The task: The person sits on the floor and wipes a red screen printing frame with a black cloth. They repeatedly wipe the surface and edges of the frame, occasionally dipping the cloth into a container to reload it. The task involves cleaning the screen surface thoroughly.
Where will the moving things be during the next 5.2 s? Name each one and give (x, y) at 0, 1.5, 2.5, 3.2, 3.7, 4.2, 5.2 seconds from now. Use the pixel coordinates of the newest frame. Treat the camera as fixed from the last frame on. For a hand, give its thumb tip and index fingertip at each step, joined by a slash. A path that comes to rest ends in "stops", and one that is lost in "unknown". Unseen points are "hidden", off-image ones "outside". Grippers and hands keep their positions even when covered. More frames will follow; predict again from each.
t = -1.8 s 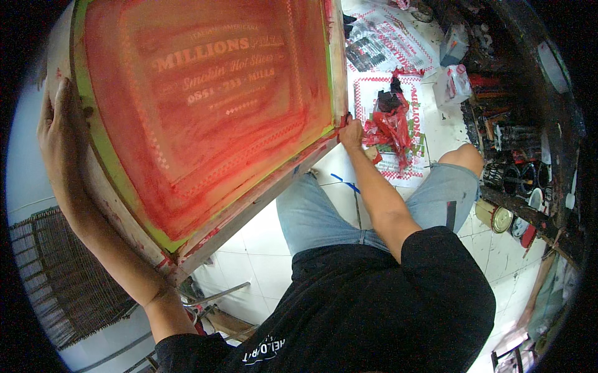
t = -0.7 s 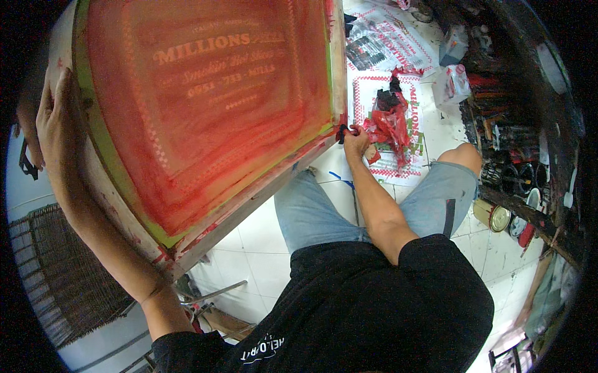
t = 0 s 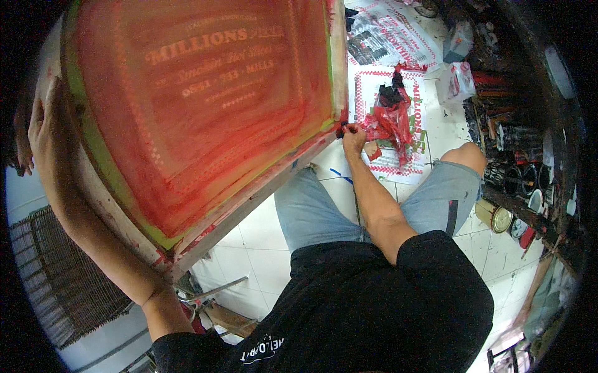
red screen printing frame: (206, 88) (203, 89) (215, 75) (265, 40) (217, 10) (228, 2) (230, 59)
black wiping cloth: (343, 131) (342, 99) (389, 100) stops
right hand: (343, 126)/(345, 126) (343, 96)/(344, 96) (401, 101)/(401, 91) unknown

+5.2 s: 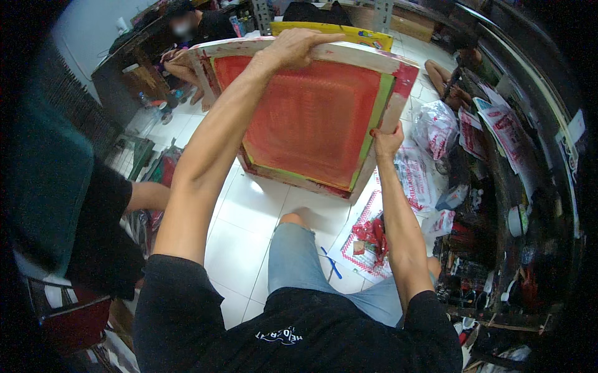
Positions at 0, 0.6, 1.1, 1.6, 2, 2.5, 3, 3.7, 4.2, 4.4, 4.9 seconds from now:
left hand: (311, 52)/(343, 36) (324, 44)/(339, 27) (319, 41)/(333, 26) (318, 41)/(331, 25) (317, 37)/(330, 16) (331, 217)/(326, 208) (323, 254)/(313, 242) (317, 257)/(315, 247) (321, 259)/(323, 252) stops
right hand: (370, 129)/(384, 118) (409, 208)/(428, 193) (458, 261)/(472, 253) (462, 283)/(474, 276) (463, 285)/(473, 280) (425, 277)/(425, 274) (427, 229)/(442, 235) (421, 262)/(432, 265) (394, 263)/(402, 258) (397, 256)/(405, 250) (419, 213)/(423, 210)

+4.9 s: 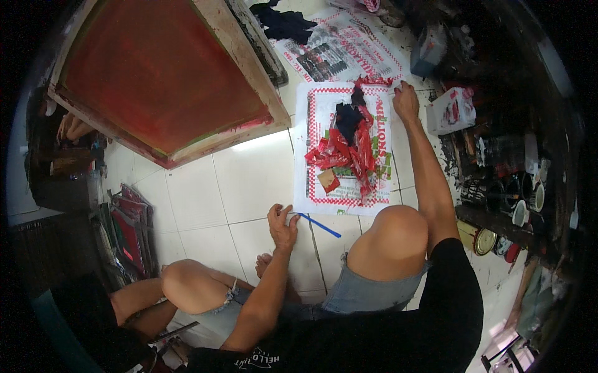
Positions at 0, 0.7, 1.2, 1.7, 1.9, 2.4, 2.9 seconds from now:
black wiping cloth: (348, 120) (348, 120) (352, 134) hidden hidden hidden hidden
paper sheet with red checkered border and green print: (344, 149) (345, 149) (344, 159) (332, 179) (334, 217) (285, 164) (301, 166)
paper sheet with black smears and red and green prints: (341, 54) (344, 53) (359, 49) (332, 103) (316, 153) (335, 169) (328, 176)
crumpled red-inked tape: (346, 152) (346, 152) (345, 164) (342, 171) hidden hidden hidden
left hand: (297, 217)/(290, 207) (300, 208)/(298, 206) (294, 197)/(295, 191) (279, 181)/(295, 172) (278, 179)/(290, 169) (309, 182)/(303, 171) (310, 173)/(310, 171)
right hand: (397, 89)/(401, 83) (404, 78)/(406, 76) (417, 95)/(413, 88) (399, 173)/(399, 174) (396, 180)/(396, 183) (378, 168)/(394, 133) (354, 176)/(341, 155)

